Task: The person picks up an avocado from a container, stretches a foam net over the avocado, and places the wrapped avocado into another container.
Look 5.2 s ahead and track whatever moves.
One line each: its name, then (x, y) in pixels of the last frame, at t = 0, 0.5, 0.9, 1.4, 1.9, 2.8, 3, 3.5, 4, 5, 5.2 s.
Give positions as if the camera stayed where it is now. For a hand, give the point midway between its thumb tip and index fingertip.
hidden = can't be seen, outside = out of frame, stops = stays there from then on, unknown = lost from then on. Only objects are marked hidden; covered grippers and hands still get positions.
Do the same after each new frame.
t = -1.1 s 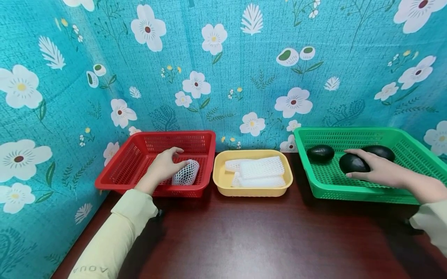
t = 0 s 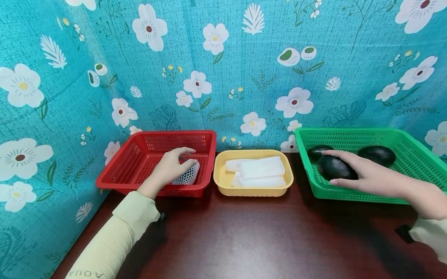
dark green avocado: (337, 170) (322, 178) (308, 186) (290, 201) (276, 214) (262, 225) stops
left hand: (199, 157) (208, 156) (219, 155) (231, 157) (243, 161) (251, 161) (252, 163) (256, 167) stops
right hand: (331, 167) (315, 175) (300, 185) (283, 200) (271, 214) (257, 224) stops

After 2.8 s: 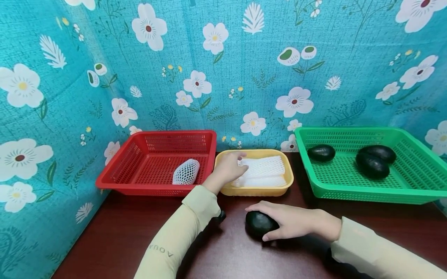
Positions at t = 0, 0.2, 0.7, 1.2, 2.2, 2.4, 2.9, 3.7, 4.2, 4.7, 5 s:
white foam net sleeve: (263, 167) (263, 167) (263, 167) (263, 166) (265, 162) (265, 162) (263, 163) (254, 162) (247, 168) (239, 179) (238, 184)
left hand: (251, 161) (253, 163) (256, 167) (255, 169) (256, 167) (255, 167) (254, 169) (245, 167) (238, 172) (230, 183) (229, 189)
right hand: (258, 224) (256, 225) (254, 225) (256, 223) (256, 221) (256, 222) (256, 222) (267, 207) (279, 196) (280, 187) (275, 189)

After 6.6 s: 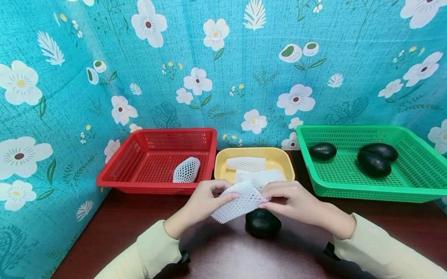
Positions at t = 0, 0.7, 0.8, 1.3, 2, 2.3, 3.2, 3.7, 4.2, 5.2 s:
white foam net sleeve: (238, 201) (240, 204) (240, 203) (235, 205) (234, 208) (236, 209) (238, 212) (234, 207) (233, 204) (222, 196)
left hand: (242, 196) (242, 199) (243, 200) (245, 196) (239, 199) (244, 199) (235, 202) (246, 201) (247, 202) (230, 197)
right hand: (263, 208) (260, 207) (259, 203) (253, 206) (258, 209) (256, 206) (260, 212) (254, 205) (250, 204) (265, 195)

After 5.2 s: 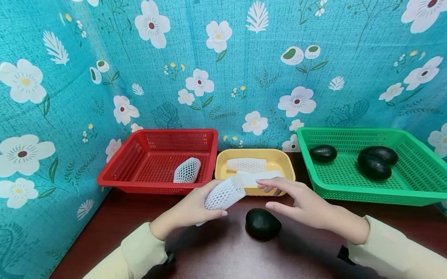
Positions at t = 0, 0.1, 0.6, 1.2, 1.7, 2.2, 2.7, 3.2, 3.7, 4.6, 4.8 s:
dark green avocado: (263, 223) (263, 223) (263, 223) (263, 223) (262, 223) (264, 218) (268, 208) (270, 201) (268, 199) stops
white foam net sleeve: (223, 197) (222, 198) (224, 201) (225, 203) (225, 204) (226, 203) (228, 204) (230, 203) (235, 203) (240, 200) (240, 200)
left hand: (231, 197) (231, 199) (231, 204) (232, 207) (232, 206) (233, 207) (234, 208) (237, 206) (243, 206) (249, 202) (250, 202)
right hand: (266, 196) (266, 198) (266, 214) (260, 223) (259, 224) (261, 217) (265, 209) (265, 202) stops

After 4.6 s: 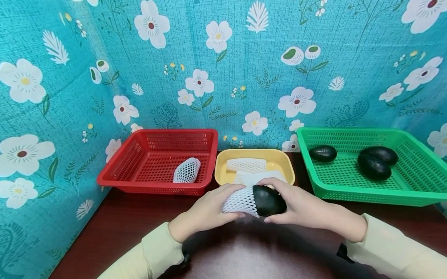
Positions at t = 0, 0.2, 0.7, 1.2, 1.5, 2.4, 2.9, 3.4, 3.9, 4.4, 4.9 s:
dark green avocado: (266, 201) (265, 201) (262, 202) (260, 200) (258, 201) (251, 200) (251, 199) (252, 195) (248, 196) stops
right hand: (265, 202) (263, 203) (267, 202) (269, 202) (270, 202) (264, 203) (267, 199) (273, 198) (271, 200) (274, 199) (277, 199)

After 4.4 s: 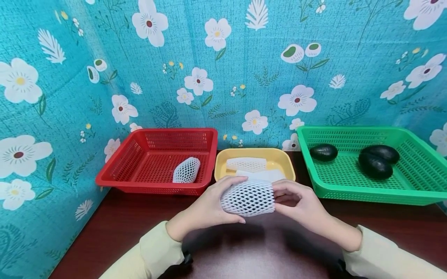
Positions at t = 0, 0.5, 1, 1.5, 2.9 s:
right hand: (274, 199) (277, 199) (274, 201) (272, 200) (293, 186)

